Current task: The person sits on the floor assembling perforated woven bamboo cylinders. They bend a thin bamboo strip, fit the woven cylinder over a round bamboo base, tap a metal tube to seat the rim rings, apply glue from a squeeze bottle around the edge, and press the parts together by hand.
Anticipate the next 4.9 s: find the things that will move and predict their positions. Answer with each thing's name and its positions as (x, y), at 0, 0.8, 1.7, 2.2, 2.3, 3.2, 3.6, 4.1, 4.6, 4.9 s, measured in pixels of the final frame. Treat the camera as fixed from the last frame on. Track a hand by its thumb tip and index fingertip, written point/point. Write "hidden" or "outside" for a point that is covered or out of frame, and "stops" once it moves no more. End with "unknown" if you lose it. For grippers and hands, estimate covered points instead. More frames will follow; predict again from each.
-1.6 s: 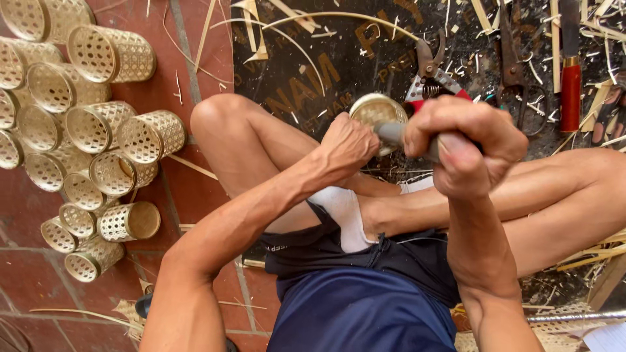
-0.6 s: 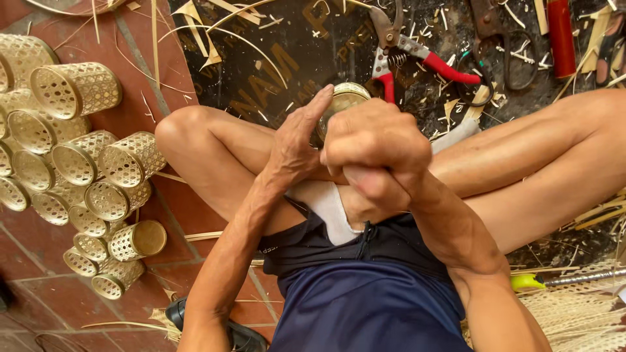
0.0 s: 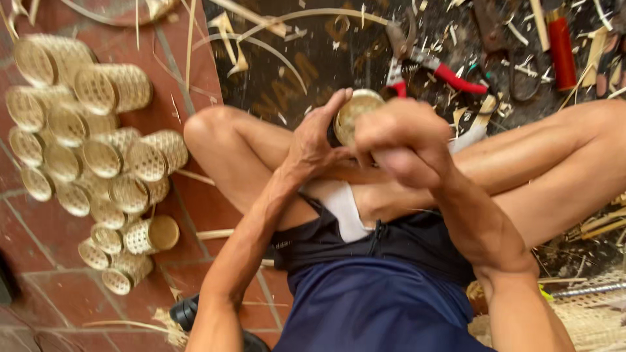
woven bamboo cup: (358, 115) (344, 124) (348, 140) (286, 153) (281, 164) (262, 166) (272, 188) (279, 193) (296, 181) (299, 177)
grey tube: hidden (346, 122) (411, 157) (495, 31) (480, 29) (326, 89) stops
left hand: (358, 154)/(343, 89) (345, 155)/(326, 91) (354, 170)/(331, 109) (228, 187)/(276, 133) (227, 193)/(278, 145) (228, 211)/(265, 160) (298, 228)/(228, 185) (295, 241)/(262, 222) (298, 218)/(286, 210) (296, 214)/(286, 206)
right hand: (382, 146)/(363, 145) (344, 138)/(331, 135) (454, 186)/(435, 178) (559, 30)/(547, 33) (541, 26)/(530, 33) (416, 92)/(413, 91) (317, 182)/(316, 174) (315, 187)/(307, 178) (323, 203)/(330, 190) (325, 198)/(332, 188)

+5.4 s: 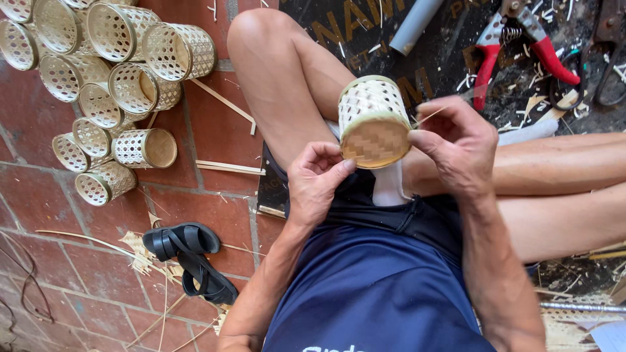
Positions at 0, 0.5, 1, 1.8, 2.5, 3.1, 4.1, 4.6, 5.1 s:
woven bamboo cup: (375, 121) (377, 139) (390, 132) (391, 133) (407, 157) (457, 179) (412, 117) (443, 80) (391, 97)
left hand: (350, 160)/(341, 149) (358, 169)/(351, 157) (383, 119)/(380, 108) (360, 157)/(359, 142) (397, 207)/(385, 190) (432, 233)/(420, 232) (406, 153)/(403, 137) (441, 116)/(431, 92) (409, 140)/(381, 106)
right hand: (405, 138)/(416, 119) (402, 164)/(414, 152) (404, 117)/(404, 109) (422, 165)/(431, 154) (458, 190)/(463, 174) (485, 184)/(482, 164) unknown

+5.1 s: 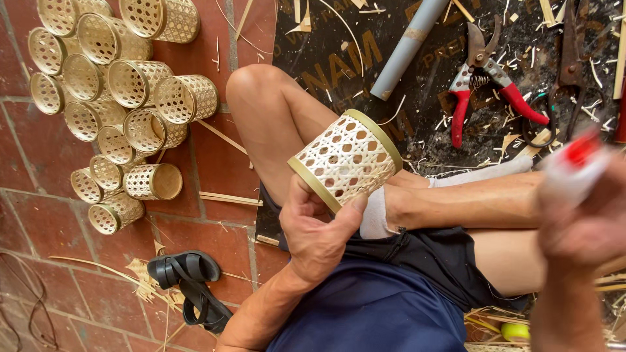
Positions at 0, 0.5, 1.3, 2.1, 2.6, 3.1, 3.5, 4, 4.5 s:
woven bamboo cup: (345, 161) (346, 197) (352, 199) (357, 203) (347, 190) (359, 201) (359, 197) (410, 248) (404, 236)
glue squeeze bottle with red cap: (573, 171) (429, 261) (433, 262) (426, 261) (442, 267) (447, 261) (452, 253) (488, 231) (525, 273)
left hand: (361, 198)/(338, 168) (335, 221)/(326, 188) (322, 213)/(328, 188) (328, 219)/(332, 190) (360, 234)/(344, 228) (373, 242)/(368, 238) (370, 247)/(372, 241) (382, 297)/(403, 292) (395, 242)/(362, 219)
right hand: (508, 171)/(551, 150) (412, 261)/(454, 244) (417, 262)/(453, 243) (412, 254)/(442, 239) (427, 265)/(466, 247) (432, 256)/(471, 237) (445, 252)/(477, 236) (501, 271)/(491, 220) (502, 281)/(542, 238)

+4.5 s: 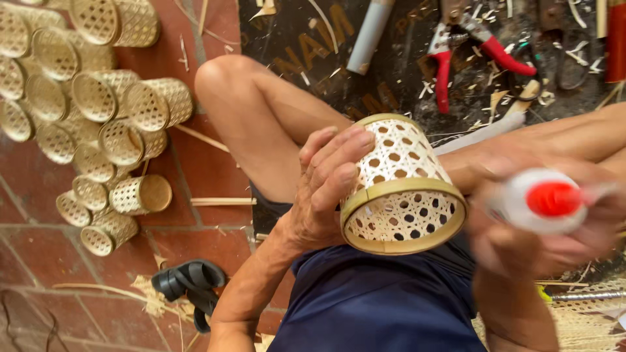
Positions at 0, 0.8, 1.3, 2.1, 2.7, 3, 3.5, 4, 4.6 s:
woven bamboo cup: (401, 184) (426, 220) (423, 211) (429, 209) (430, 227) (422, 237) (413, 239) (410, 238) (370, 141)
glue squeeze bottle with red cap: (540, 200) (505, 233) (483, 255) (460, 209) (448, 205) (437, 216) (427, 216) (423, 234) (551, 221)
left hand: (394, 198)/(351, 165) (380, 219)/(370, 212) (392, 207)/(386, 206) (420, 237)/(391, 173) (421, 258)/(397, 191) (420, 249)/(393, 189) (421, 251)/(396, 193) (408, 245)/(407, 187) (336, 152)/(371, 130)
right hand: (516, 213)/(553, 159) (451, 289)/(428, 245) (450, 279)/(442, 238) (476, 246)/(474, 210) (472, 237)/(467, 209) (454, 251)/(453, 218) (447, 255)/(448, 226) (443, 289)/(456, 263) (506, 247)/(520, 215)

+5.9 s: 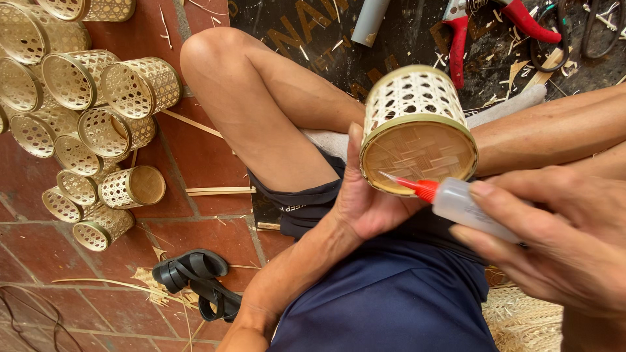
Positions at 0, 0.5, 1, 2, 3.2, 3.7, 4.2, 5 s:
woven bamboo cup: (417, 130) (407, 124) (364, 116) (400, 132) (166, 166) (114, 186) hidden hidden
grey tube: (371, 22) (371, 22) (371, 22) (371, 22) (371, 22) (371, 22) (371, 22) outside
glue squeeze bottle with red cap: (469, 205) (472, 212) (523, 191) (485, 155) hidden outside outside outside
left hand: (347, 128)/(428, 128) (330, 148)/(398, 113) (321, 155)/(367, 102) (343, 145)/(405, 121) (196, 174)/(119, 189) (156, 151)/(106, 173) (243, 124)/(215, 114) (398, 24)/outside
right hand: (465, 221)/(468, 184) (475, 233)/(474, 196) (517, 200)/(547, 172) (475, 167)/(522, 135) unknown

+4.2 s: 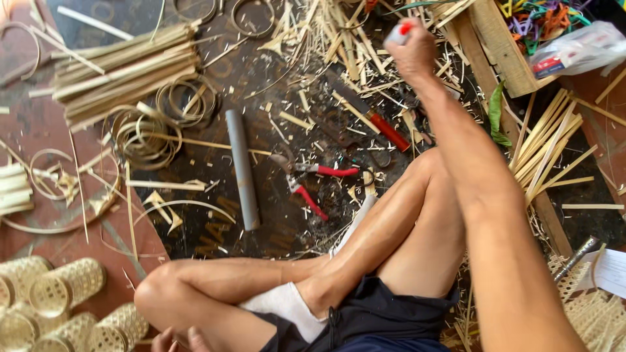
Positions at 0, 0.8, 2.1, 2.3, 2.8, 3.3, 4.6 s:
grey tube: (242, 169) (255, 154) (281, 127) stops
glue squeeze bottle with red cap: (399, 35) (380, 42) (380, 42) hidden hidden hidden hidden
flat woven bamboo strip: hidden hidden hidden (304, 214) (215, 233) (222, 220) (171, 244)
red-handled pruning shears: (301, 174) (301, 174) (301, 174) (301, 174) (301, 174) (317, 144) (311, 153)
left hand: (202, 317)/(176, 322) (270, 203)/(241, 176) (350, 228)/(353, 204) (343, 267)/(352, 250) (265, 228)/(272, 230) (245, 298)/(247, 273) (224, 235)/(234, 227)
right hand: (383, 32)/(396, 9) outside (449, 185)/(445, 180) (354, 203)/(349, 198) (374, 153)/(388, 128) (312, 155)/(313, 143) (345, 171)/(351, 164)

